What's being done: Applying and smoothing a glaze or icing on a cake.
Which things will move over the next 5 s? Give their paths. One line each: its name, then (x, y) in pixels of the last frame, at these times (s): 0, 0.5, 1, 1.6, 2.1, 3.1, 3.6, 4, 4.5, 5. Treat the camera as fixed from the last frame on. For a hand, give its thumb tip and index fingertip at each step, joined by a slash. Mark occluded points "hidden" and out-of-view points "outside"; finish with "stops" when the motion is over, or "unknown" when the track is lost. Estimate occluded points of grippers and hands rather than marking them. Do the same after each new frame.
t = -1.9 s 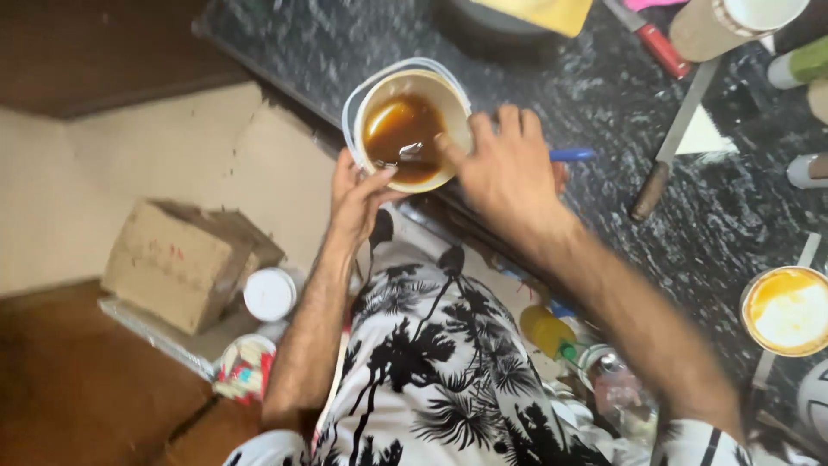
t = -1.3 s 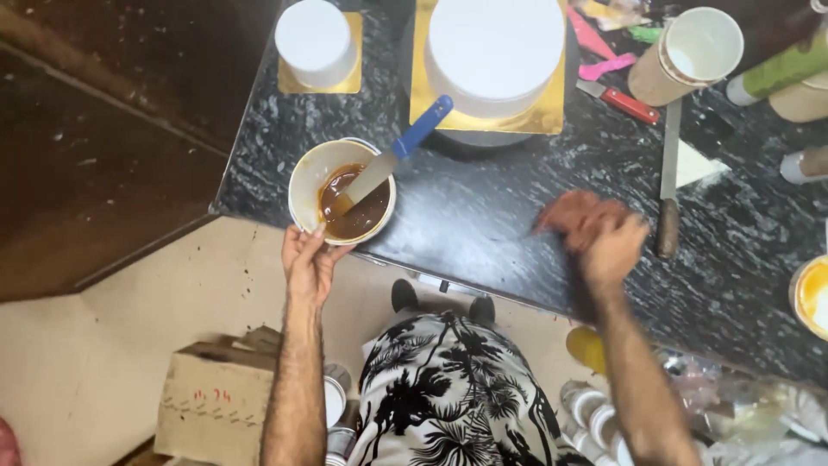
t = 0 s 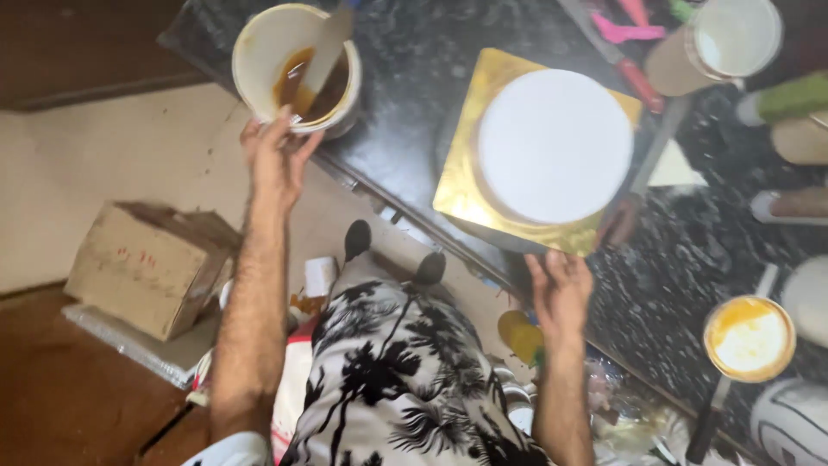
white plastic glaze bucket: (298, 70) (388, 117) (380, 109) (644, 224) (680, 218) (662, 192) (680, 202) (552, 114) (446, 41) (481, 52)
blue-handled palette knife: (326, 52) (326, 52) (362, 141) hidden outside (807, 308) (787, 305) (774, 298) (664, 235) (681, 246)
large round cake on gold board: (550, 149) (597, 211) stops
left hand: (288, 109)/(287, 105) (382, 149)/(382, 134) (372, 168)/(355, 145) (579, 205)/(594, 148) (652, 206)/(663, 177) (628, 183)/(639, 155) (662, 185)/(668, 159) unknown

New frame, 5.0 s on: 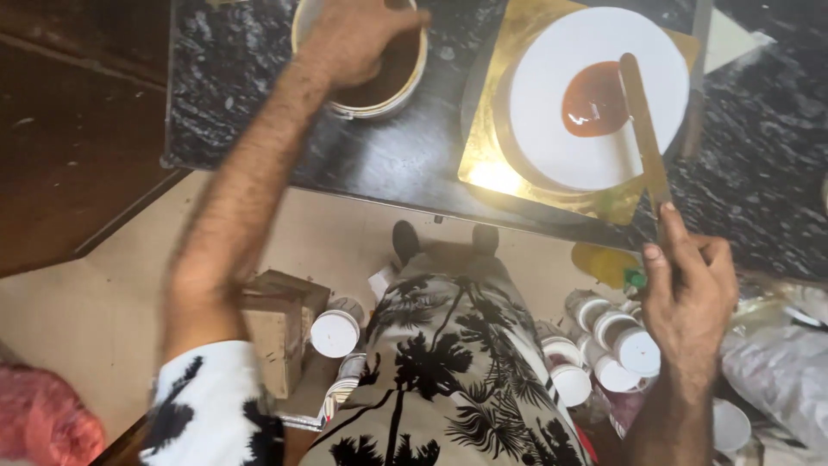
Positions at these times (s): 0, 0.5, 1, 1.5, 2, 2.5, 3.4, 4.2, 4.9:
blue-handled palette knife: (649, 155) (654, 151) (659, 147) (658, 152) (643, 149) (654, 151) (641, 158) (634, 162) (617, 158)
large round cake on gold board: (593, 101) (593, 101) (609, 89) (608, 104) (622, 100) (610, 110) (634, 108) (618, 108) (618, 107)
grey cake turntable: (517, 194) (517, 194) (520, 178) (530, 192) (549, 187) (539, 192) (557, 192) stops
left hand: (370, 47)/(410, 20) (426, 181)/(434, 119) (528, 228)/(521, 185) (476, 181)/(475, 131) (520, 215)/(516, 174) (485, 189)/(484, 137) (537, 237)/(527, 190) (521, 236)/(526, 201) (504, 206)/(479, 161)
right hand: (649, 250)/(667, 215) (660, 234)/(673, 195) (658, 231)/(666, 190) (652, 234)/(661, 193) (638, 238)/(652, 199) (651, 234)/(664, 196) (637, 243)/(651, 205) (635, 246)/(647, 207) (617, 243)/(631, 204)

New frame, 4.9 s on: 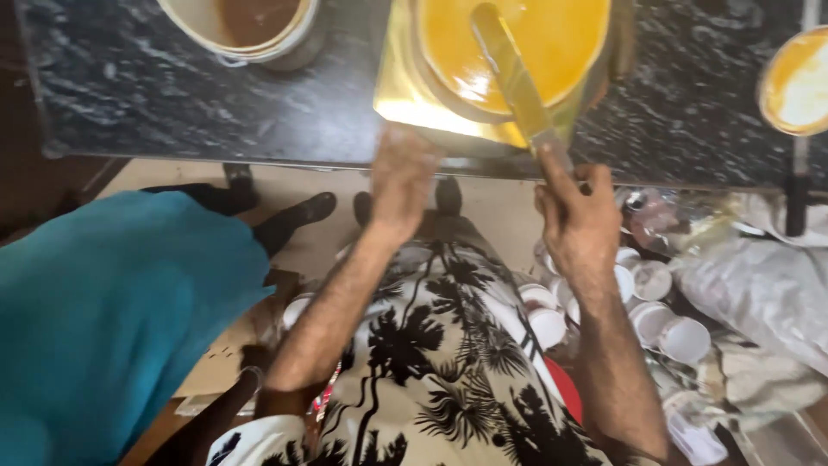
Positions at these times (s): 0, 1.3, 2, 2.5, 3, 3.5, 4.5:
white plastic glaze bucket: (243, 23) (143, 30) (123, 115) (102, 148) (167, 151) (142, 87) (220, 66)
blue-handled palette knife: (525, 104) (213, 45) (266, 129) (400, 222) (341, 235) (388, 201) (564, 87)
large round cake on gold board: (507, 45) (343, 83) (343, 83) (343, 83) (343, 83) (343, 83) (412, 56)
grey cake turntable: (472, 145) (335, 149) (335, 149) (335, 149) (335, 149) (352, 150) (385, 151)
left hand: (426, 168)/(400, 122) (192, 70)/(195, 80) (194, 157)/(187, 152) (171, 189)/(140, 172) (221, 199)/(185, 190) (146, 147)/(152, 134) (338, 142)/(316, 98)
right hand: (536, 194)/(542, 151) (279, 125)/(231, 73) (300, 167)/(308, 194) (431, 272)/(435, 246) (369, 264)/(369, 236) (423, 255)/(417, 217) (613, 180)/(610, 142)

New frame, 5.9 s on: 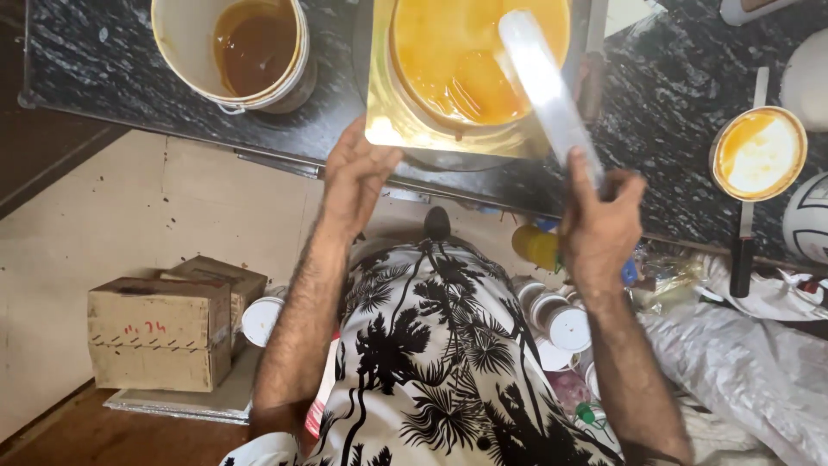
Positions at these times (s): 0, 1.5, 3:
blue-handled palette knife: (559, 116) (523, 124) (342, 154)
large round cake on gold board: (476, 54) (480, 60) (337, 65)
grey cake turntable: (453, 158) (386, 110) (394, 110)
left hand: (389, 163)/(381, 124) (424, 198)/(407, 149) (140, 66)/(143, 38)
right hand: (569, 190)/(566, 154) (532, 202)/(538, 164) (393, 233)/(361, 181)

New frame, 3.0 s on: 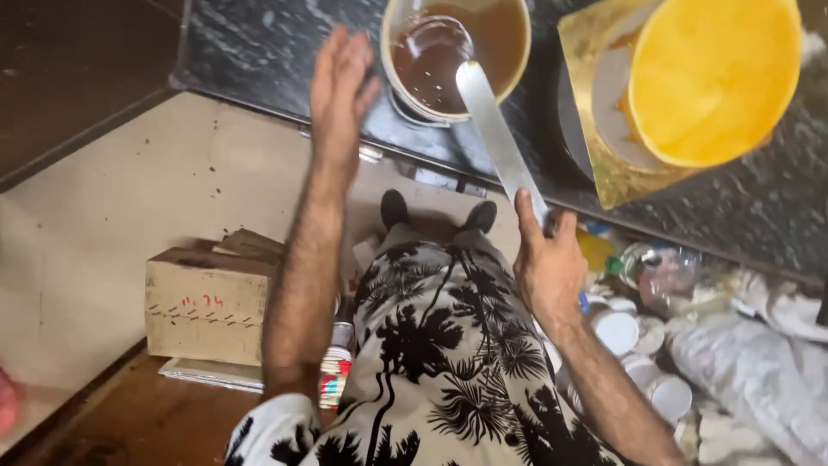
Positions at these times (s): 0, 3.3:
left hand: (357, 59)/(345, 30) (510, 192)/(491, 198)
right hand: (539, 238)/(526, 187) (696, 10)/outside

